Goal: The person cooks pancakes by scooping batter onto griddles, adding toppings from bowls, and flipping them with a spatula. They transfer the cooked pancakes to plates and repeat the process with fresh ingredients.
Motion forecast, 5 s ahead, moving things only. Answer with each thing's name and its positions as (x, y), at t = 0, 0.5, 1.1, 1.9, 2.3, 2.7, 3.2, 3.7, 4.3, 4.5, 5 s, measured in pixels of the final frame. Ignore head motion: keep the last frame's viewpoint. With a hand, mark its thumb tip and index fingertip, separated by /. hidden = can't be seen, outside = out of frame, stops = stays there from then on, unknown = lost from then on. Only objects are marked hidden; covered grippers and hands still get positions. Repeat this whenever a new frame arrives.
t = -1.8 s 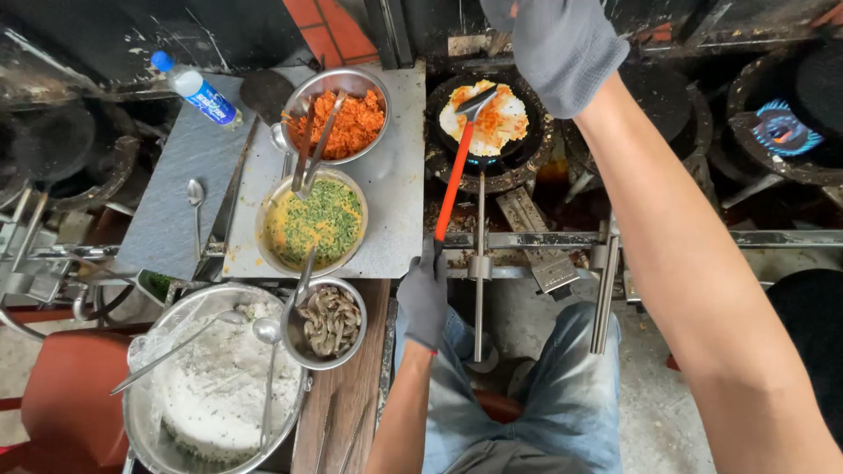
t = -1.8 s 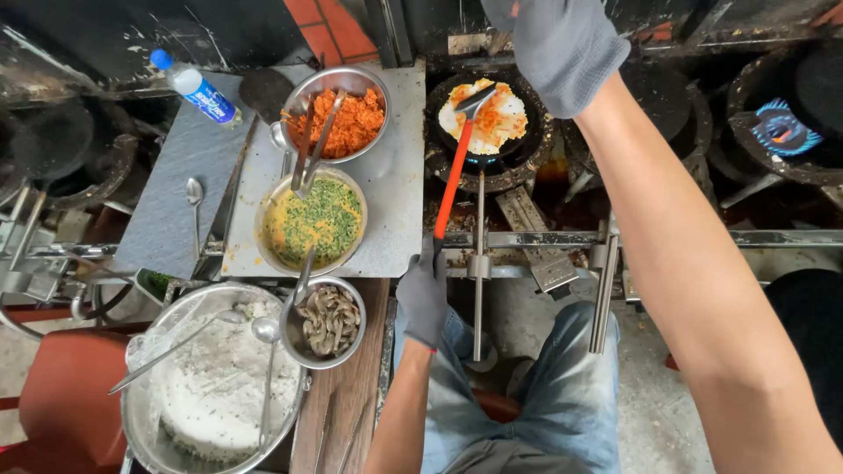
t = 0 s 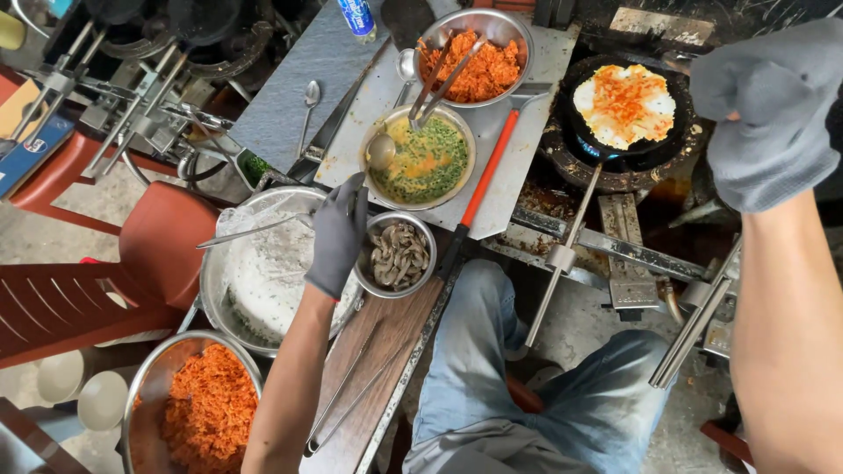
metal egg ladle: (367, 171) (354, 182) (367, 178) (499, 103) (618, 73) (641, 78) (630, 96) (624, 93) (631, 88) (632, 67) (636, 87)
left hand: (365, 192)/(362, 175) (316, 184)/(335, 181) (319, 183)/(340, 184) (450, 96)/(473, 99) (588, 68)/(602, 67) (634, 81)/(635, 76) (618, 110)/(624, 93) (614, 85)/(621, 87) (614, 82)/(620, 81) (616, 66)/(617, 74) (625, 87)/(626, 89)

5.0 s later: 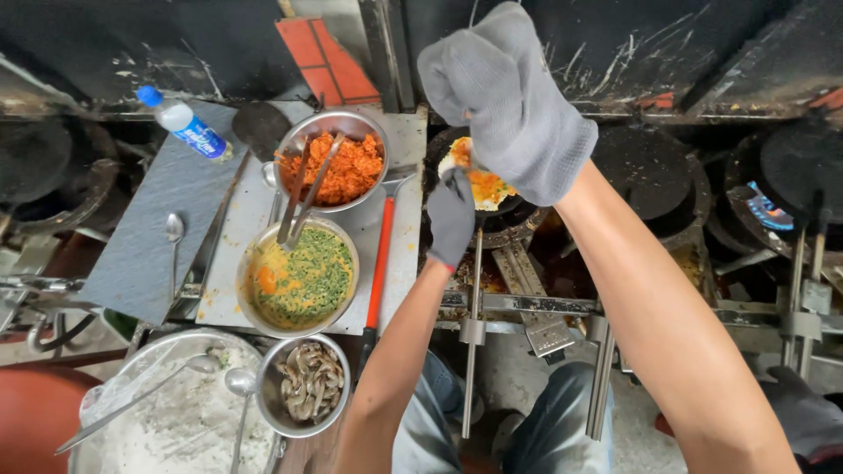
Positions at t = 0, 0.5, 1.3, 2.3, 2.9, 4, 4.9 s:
metal egg ladle: (465, 169) (443, 180) (431, 156) (444, 143) (463, 180) hidden (261, 315)
left hand: (455, 174)/(458, 173) (428, 187)/(432, 183) (417, 171)/(418, 164) (435, 149)/(436, 143) (458, 204)/(455, 190) (476, 163)/(475, 167) (381, 387)/(391, 375)
right hand: (455, 55)/(493, 103) (464, 65)/(503, 118) (477, 112)/(505, 121) (517, 37)/(530, 103) (478, 109)/(511, 143) (479, 165)/(501, 185) (453, 387)/(441, 387)

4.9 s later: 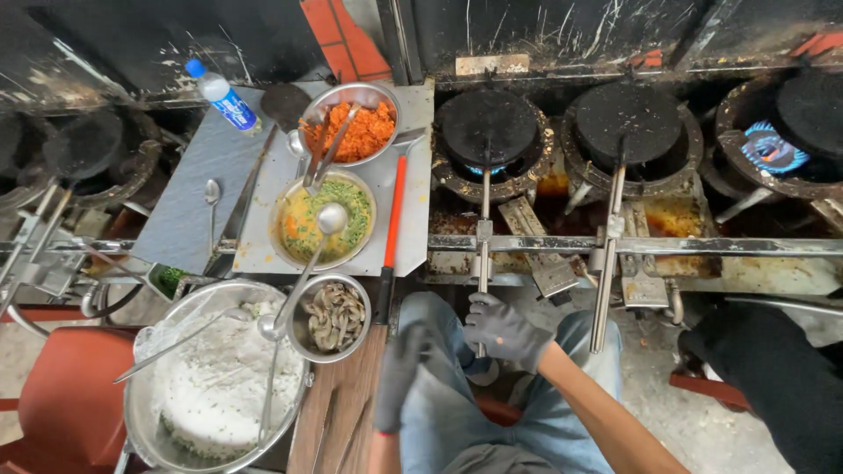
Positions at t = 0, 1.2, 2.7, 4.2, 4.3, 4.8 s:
black griddle lid with steel handle: (489, 128) (495, 121) (501, 114) stops
left hand: (414, 330)/(422, 322) (483, 335)/(487, 339) (496, 331)/(494, 338) (487, 338)/(483, 335) stops
right hand: (480, 336)/(469, 336) (486, 303)/(478, 313) (500, 301)/(480, 314) (483, 307)/(474, 315) stops

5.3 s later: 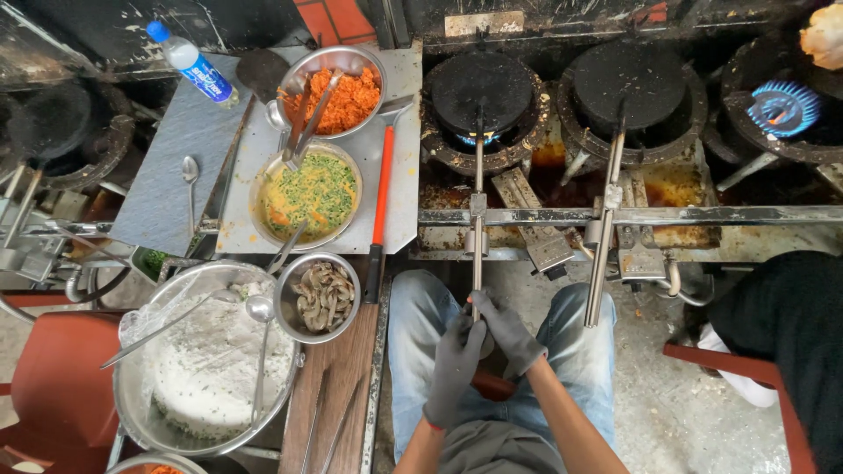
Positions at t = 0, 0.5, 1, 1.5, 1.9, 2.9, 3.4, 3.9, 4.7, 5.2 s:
orange-handled spatula: (383, 187) (383, 187) (383, 187) (385, 188) (399, 207) (444, 216) (453, 164) (398, 192) stops
black griddle lid with steel handle: (481, 92) (480, 97) (480, 96) (479, 97) (476, 101) (466, 92) (481, 80) (477, 124) (537, 65) (524, 48)
long metal tongs: (331, 423) (331, 423) (331, 423) (331, 423) (331, 423) (331, 423) (331, 423) outside (447, 163) (465, 143)
pancake with toppings: hidden hidden hidden hidden hidden hidden (475, 132) (475, 132) (475, 132) (489, 105)
left hand: (479, 324)/(477, 321) (480, 319)/(481, 328) (478, 323)/(481, 333) (396, 268)/(365, 249) (399, 293)/(387, 281) (434, 294)/(426, 284) (454, 235)/(446, 239) (346, 406)/(318, 391) (444, 211)/(443, 203) (463, 172)/(464, 167)
right hand: (477, 294)/(470, 302) (489, 287)/(468, 302) (486, 291)/(467, 303) (468, 301)/(468, 307) (465, 302)/(463, 309) (455, 291)/(466, 298) (501, 168)/(487, 180) (458, 286)/(471, 285) (560, 70)/(561, 122) outside/(563, 73)

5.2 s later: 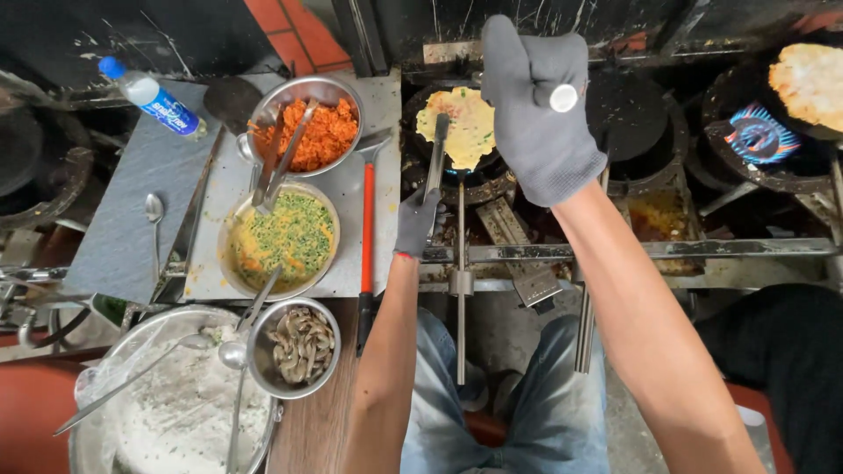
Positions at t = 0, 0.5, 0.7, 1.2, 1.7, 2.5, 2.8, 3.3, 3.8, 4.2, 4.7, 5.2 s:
black griddle lid with steel handle: (485, 72) (480, 67) (465, 122) (344, 227) hidden hidden hidden (362, 227) stops
long metal tongs: (435, 165) (415, 179) (343, 252) outside outside outside outside outside hidden hidden hidden hidden
pancake with toppings: (457, 125) (445, 131) (375, 174) (155, 449) outside outside outside stops
metal batter ladle: (236, 395) (236, 395) (236, 395) (236, 395) (236, 395) (236, 395) (236, 395) (236, 395) outside (127, 444) outside outside
left hand: (436, 191)/(437, 185) (411, 214)/(408, 198) (340, 292)/(332, 270) outside outside outside outside outside (169, 460)/(157, 454) (199, 421)/(188, 408) outside/(166, 466) outside/(159, 469)
right hand: (498, 27)/(521, 105) (490, 57)/(516, 121) (466, 208)/(502, 221) (429, 416)/(407, 396) outside outside outside outside outside/(338, 462) (388, 393)/(380, 379) (393, 391)/(385, 378) (400, 388)/(396, 378)

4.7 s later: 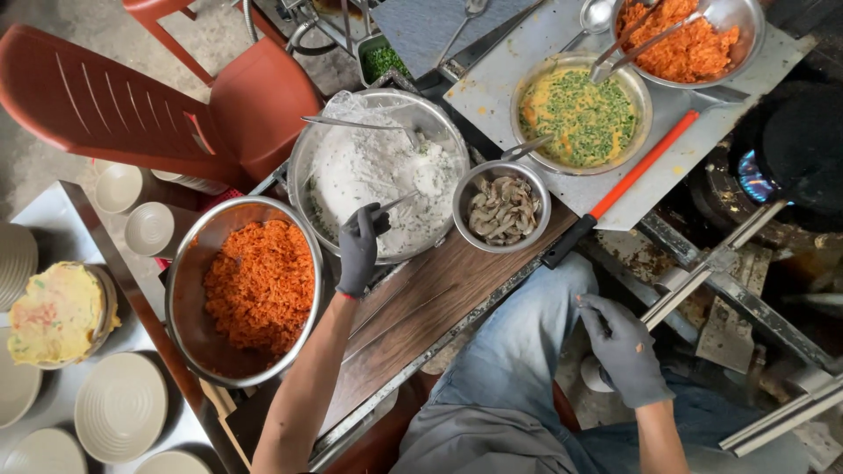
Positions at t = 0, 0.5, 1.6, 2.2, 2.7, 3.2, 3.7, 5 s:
black griddle lid with steel handle: (807, 149) (807, 149) (807, 149) outside outside hidden hidden hidden
metal batter ladle: (399, 200) (389, 192) (409, 180) (519, 197) outside outside outside outside
left hand: (363, 209)/(377, 204) (363, 209)/(372, 201) (374, 198)/(389, 191) (404, 179)/(430, 188) (801, 96)/(811, 108) outside outside outside
right hand: (584, 311)/(585, 296) (590, 315)/(591, 304) (590, 338)/(592, 337) (681, 318)/(702, 348) outside outside outside outside

